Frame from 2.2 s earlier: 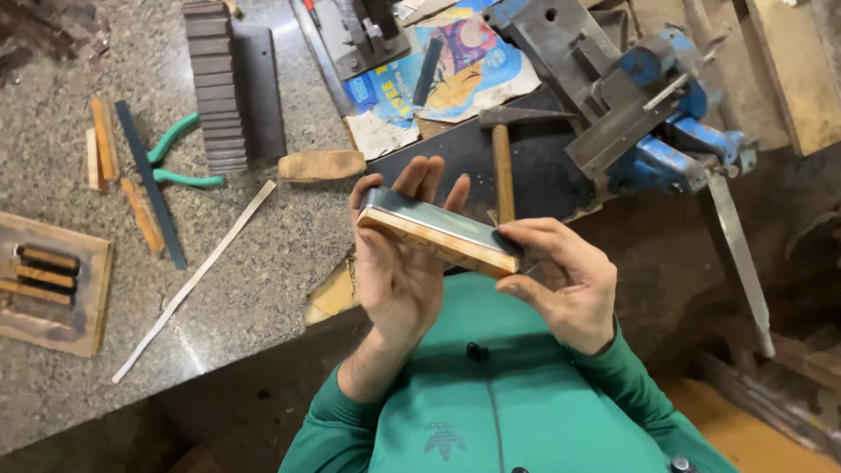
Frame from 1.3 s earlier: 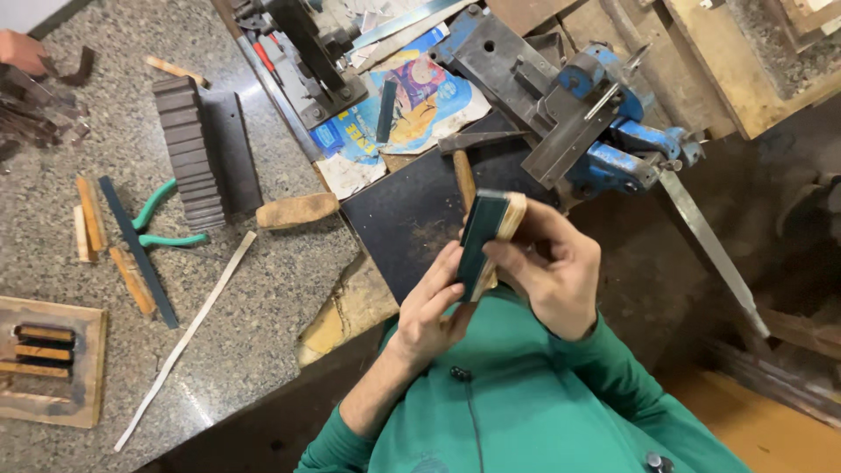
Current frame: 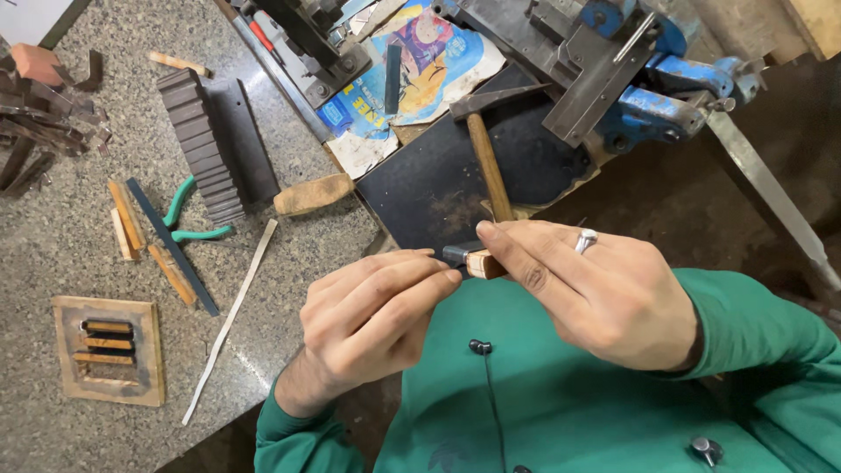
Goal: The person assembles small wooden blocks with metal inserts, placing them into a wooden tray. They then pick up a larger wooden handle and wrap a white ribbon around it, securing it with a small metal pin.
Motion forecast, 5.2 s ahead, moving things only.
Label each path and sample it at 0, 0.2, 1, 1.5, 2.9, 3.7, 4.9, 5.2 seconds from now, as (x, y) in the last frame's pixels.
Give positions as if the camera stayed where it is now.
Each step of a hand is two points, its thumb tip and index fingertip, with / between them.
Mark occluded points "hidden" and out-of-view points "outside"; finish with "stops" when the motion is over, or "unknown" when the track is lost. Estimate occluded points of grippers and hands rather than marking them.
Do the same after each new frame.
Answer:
bent dark steel strip: (455, 255) (455, 255) (434, 237) (363, 191) outside outside outside outside
small wooden block: (485, 264) (481, 265) (479, 240) (480, 196) (444, 168) stops
long steel lever of the bending machine: (770, 194) (770, 194) (770, 194) (770, 194) (773, 230) (770, 223) (782, 183) (793, 178)
left hand: (432, 274)/(448, 271) (439, 286)/(450, 277) (416, 265)/(430, 250) (329, 219)/(325, 211) (552, 1)/outside (550, 22)/(552, 9) outside outside
right hand: (532, 267)/(492, 220) (530, 273)/(491, 222) (509, 246)/(484, 217) (462, 196)/(460, 173) (827, 268)/outside (835, 277)/outside (832, 248)/outside outside

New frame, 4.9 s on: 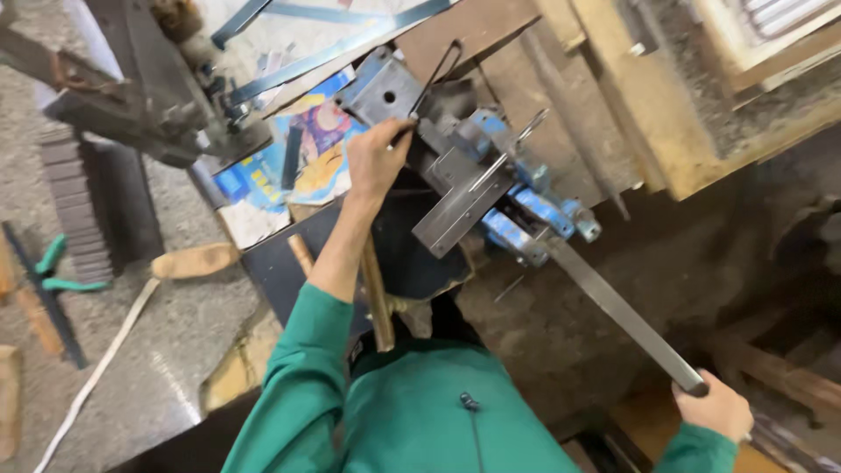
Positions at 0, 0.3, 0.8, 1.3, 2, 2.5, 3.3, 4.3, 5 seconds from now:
bent dark steel strip: (427, 89) (433, 82) (399, 177) (338, 343) (225, 342) (218, 343) (226, 347) (178, 380) (149, 410)
small wooden block: (302, 258) (302, 258) (302, 258) (302, 258) (337, 269) (339, 282) (332, 276) (218, 357) (198, 396)
long steel lever of the bending machine: (628, 315) (636, 314) (592, 356) stops
left hand: (409, 132)/(410, 122) (413, 129)/(412, 119) (355, 204)/(355, 190) (230, 350)/(225, 324) (200, 341)/(212, 318) (192, 343)/(204, 322) (202, 342)/(215, 331) (161, 375)/(175, 365) (150, 421)/(157, 410)
right hand: (665, 375)/(685, 363) (689, 377)/(716, 365) (632, 352)/(659, 333) (346, 362)/(343, 332) (342, 288)/(348, 279) (340, 302)/(345, 282) (329, 298)/(335, 278) (221, 396)/(211, 374) (213, 425)/(163, 398)

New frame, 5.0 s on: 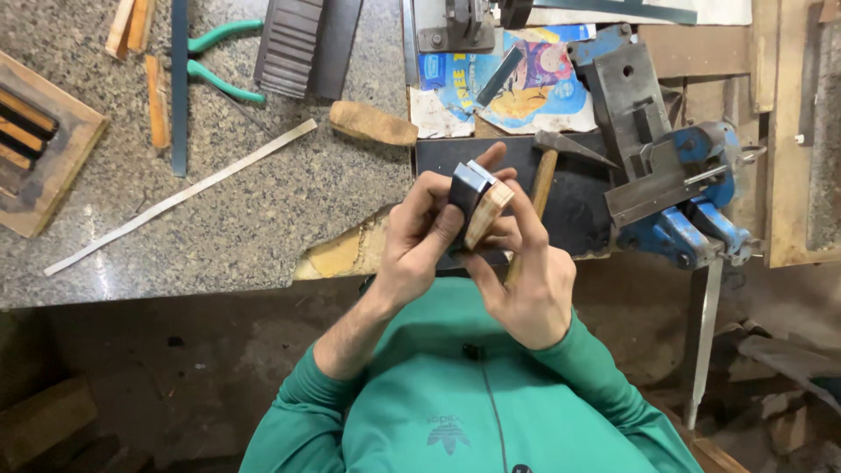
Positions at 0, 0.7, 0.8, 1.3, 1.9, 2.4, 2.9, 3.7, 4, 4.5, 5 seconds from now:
bent dark steel strip: (465, 197) (444, 191) (448, 191) (458, 185) (468, 204) (467, 197) (457, 201) (482, 204) (478, 202) (470, 196) (376, 147)
small wooden block: (488, 214) (539, 235) (526, 224) (489, 201) (485, 222) (480, 220) (477, 206) (511, 218) (509, 213) (498, 204) (502, 204)
left hand: (459, 209)/(472, 201) (428, 177)/(445, 177) (431, 177)/(448, 177) (450, 186)/(467, 185) (460, 218)/(472, 211) (458, 211)/(472, 186) (447, 192)/(454, 178) (475, 209)/(481, 205) (470, 208)/(475, 203) (461, 234)/(465, 218) (377, 186)/(375, 165)
right hand: (467, 252)/(516, 190) (508, 255)/(597, 191) (503, 251)/(584, 179) (473, 237)/(530, 167) (470, 255)/(515, 191) (464, 260)/(510, 185) (468, 238)/(507, 184) (488, 231)/(511, 207) (483, 234)/(504, 210) (478, 246)/(489, 223) (501, 248)/(512, 228)

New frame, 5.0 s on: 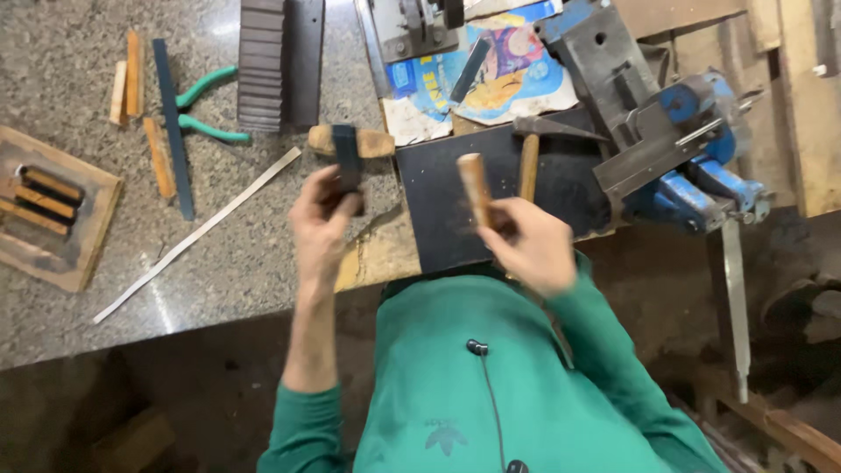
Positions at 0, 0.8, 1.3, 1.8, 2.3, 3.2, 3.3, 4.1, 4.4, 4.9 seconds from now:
bent dark steel strip: (347, 160) (523, 120) (595, 66) (581, 75) (577, 71) (585, 65) (591, 70) (529, 98) (436, 117) (385, 156)
small wooden block: (476, 192) (430, 174) (430, 174) (430, 174) (430, 174) (430, 174) (430, 174) (430, 174) (457, 187) (451, 152)
long steel lever of the bending machine: (733, 309) (700, 305) (658, 328) (643, 347) (637, 345) (651, 342) (673, 360) (737, 282) stops
left hand: (356, 197)/(350, 178) (518, 131)/(530, 112) (578, 80)/(595, 65) (556, 90)/(581, 73) (559, 89)/(585, 73) (564, 78)/(591, 65) (563, 76)/(590, 63) (512, 82)/(513, 57) (402, 91)/(405, 62) (354, 142)/(357, 118)
right hand: (489, 234)/(497, 212) (665, 303)/(710, 290) (678, 379)/(699, 379) (666, 393)/(683, 395) (690, 409)/(711, 413) (682, 389)/(700, 385) (705, 411)/(719, 410) (643, 232)/(648, 219) (451, 207)/(462, 174) (451, 207)/(462, 150)

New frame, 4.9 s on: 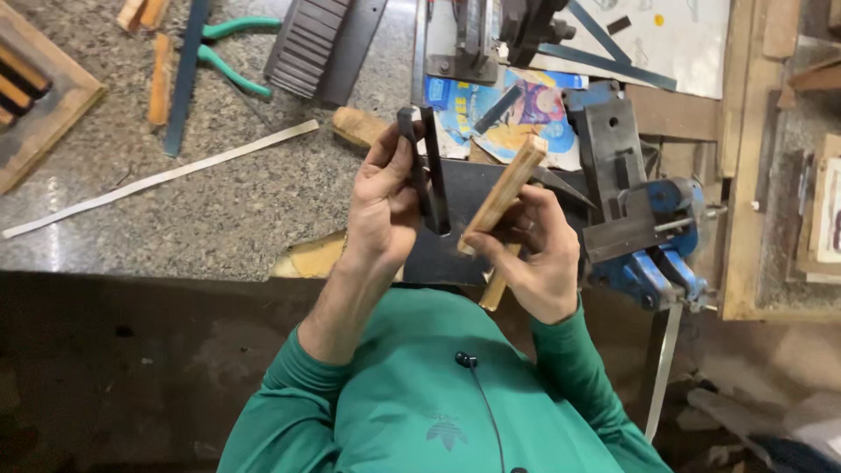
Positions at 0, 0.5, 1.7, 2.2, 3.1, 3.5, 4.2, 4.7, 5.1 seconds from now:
bent dark steel strip: (424, 171) (459, 175) (465, 185) (472, 177) (473, 187) (488, 224) (486, 231) (507, 265) (519, 280)
small wooden block: (502, 194) (481, 188) (485, 217) (485, 232) (491, 230) (507, 233) (516, 257) (530, 276) (533, 275)
left hand: (401, 148)/(409, 125) (445, 167)/(447, 147) (457, 177)/(472, 136) (480, 203)/(490, 148) (485, 203)/(495, 166) (477, 211)/(516, 177) (484, 240)/(503, 220) (509, 282)/(520, 246) (512, 294)/(533, 249)
right hand: (473, 241)/(501, 193) (466, 229)/(493, 186) (487, 274)/(491, 226) (493, 287)/(493, 243) (499, 277)/(498, 239) (499, 274)/(516, 234) (516, 287)/(536, 253) (528, 299)/(549, 262) (540, 305)/(550, 259)

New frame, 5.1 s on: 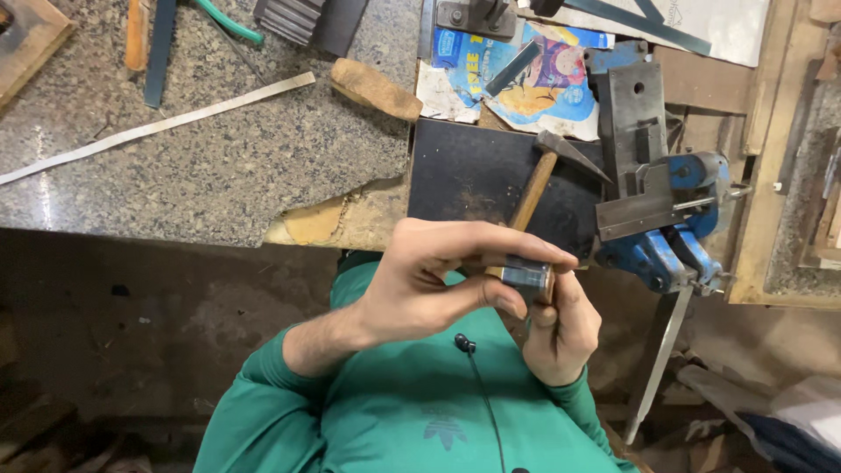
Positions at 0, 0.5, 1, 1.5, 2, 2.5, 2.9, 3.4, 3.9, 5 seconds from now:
bent dark steel strip: (522, 276) (494, 257) (472, 237) (422, 214) (359, 192) (394, 219) (407, 243) (334, 266) (69, 267) (0, 252)
small wooden block: (547, 284) (524, 281) (499, 279) (456, 273) (399, 253) (389, 228) (414, 236) (344, 257) (80, 270) (16, 268)
left hand: (516, 295)/(545, 249) (483, 271)/(512, 247) (462, 240)/(479, 238) (395, 212)/(422, 214) (329, 190)/(356, 189) (304, 177)/(329, 161) (344, 213)/(357, 190) (296, 252)/(286, 225) outside outside
right hand: (540, 301)/(554, 250) (526, 289)/(550, 261) (505, 309)/(538, 274) (449, 312)/(498, 267) (396, 310)/(443, 250) (450, 305)/(459, 239) (466, 274)/(455, 241) (359, 278)/(350, 255) (166, 281)/(155, 294) (80, 257)/(97, 278)

